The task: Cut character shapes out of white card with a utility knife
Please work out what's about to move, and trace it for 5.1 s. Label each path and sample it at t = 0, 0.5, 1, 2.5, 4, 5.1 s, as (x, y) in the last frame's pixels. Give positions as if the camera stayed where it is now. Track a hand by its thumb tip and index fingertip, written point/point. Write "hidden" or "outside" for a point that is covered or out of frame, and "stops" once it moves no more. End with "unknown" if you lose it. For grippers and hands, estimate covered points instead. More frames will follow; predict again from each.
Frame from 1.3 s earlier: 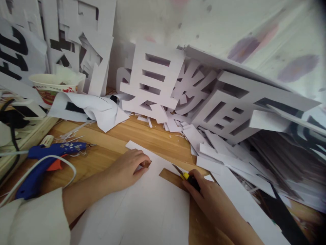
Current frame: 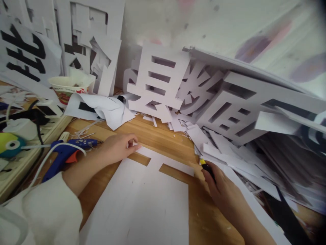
white card with cut notches: (144, 203) (153, 207) (153, 205) (151, 207) stops
yellow and black utility knife: (205, 165) (189, 185) (165, 178) stops
left hand: (142, 146)/(137, 145) (145, 161)/(144, 160) (149, 158)/(149, 155) (151, 159)/(148, 156) stops
right hand: (204, 172)/(203, 166) (186, 195)/(184, 180) (167, 182)/(167, 185) (168, 184)/(167, 187) (169, 184)/(167, 187) (172, 192)/(169, 181)

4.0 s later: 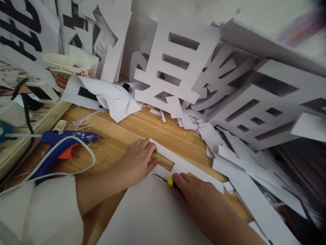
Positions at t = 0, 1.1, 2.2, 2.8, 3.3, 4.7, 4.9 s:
yellow and black utility knife: (172, 182) (173, 184) (173, 182) (169, 181) (168, 180) (200, 176) (209, 163)
left hand: (158, 158)/(156, 154) (157, 159)/(153, 155) (159, 160)/(154, 156) (158, 159)/(155, 158) (157, 159)/(153, 158) stops
right hand: (179, 188)/(177, 193) (183, 199)/(178, 184) (179, 186)/(180, 193) (181, 184)/(179, 188) (178, 183)/(178, 189) (201, 185)/(205, 188) (209, 169)/(210, 169)

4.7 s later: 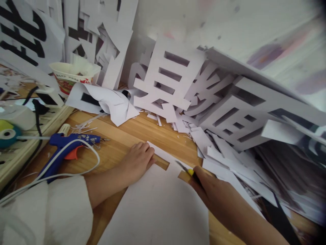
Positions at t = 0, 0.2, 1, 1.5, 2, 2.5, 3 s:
white card with cut notches: (158, 211) (161, 206) (155, 194) (162, 162) (171, 168) (172, 166) (173, 169)
yellow and black utility knife: (192, 173) (199, 162) (201, 158) (205, 157) hidden hidden hidden
left hand: (155, 157)/(151, 159) (158, 161)/(150, 160) (151, 171)/(144, 151) (154, 139)/(147, 129) (158, 155)/(160, 140) (159, 150)/(158, 145) (155, 146)/(153, 145)
right hand: (192, 180)/(195, 183) (199, 167)/(200, 167) (198, 162)/(202, 157) (198, 163)/(191, 160) (201, 161)/(195, 157) (205, 161)/(199, 156) (208, 162)/(201, 156)

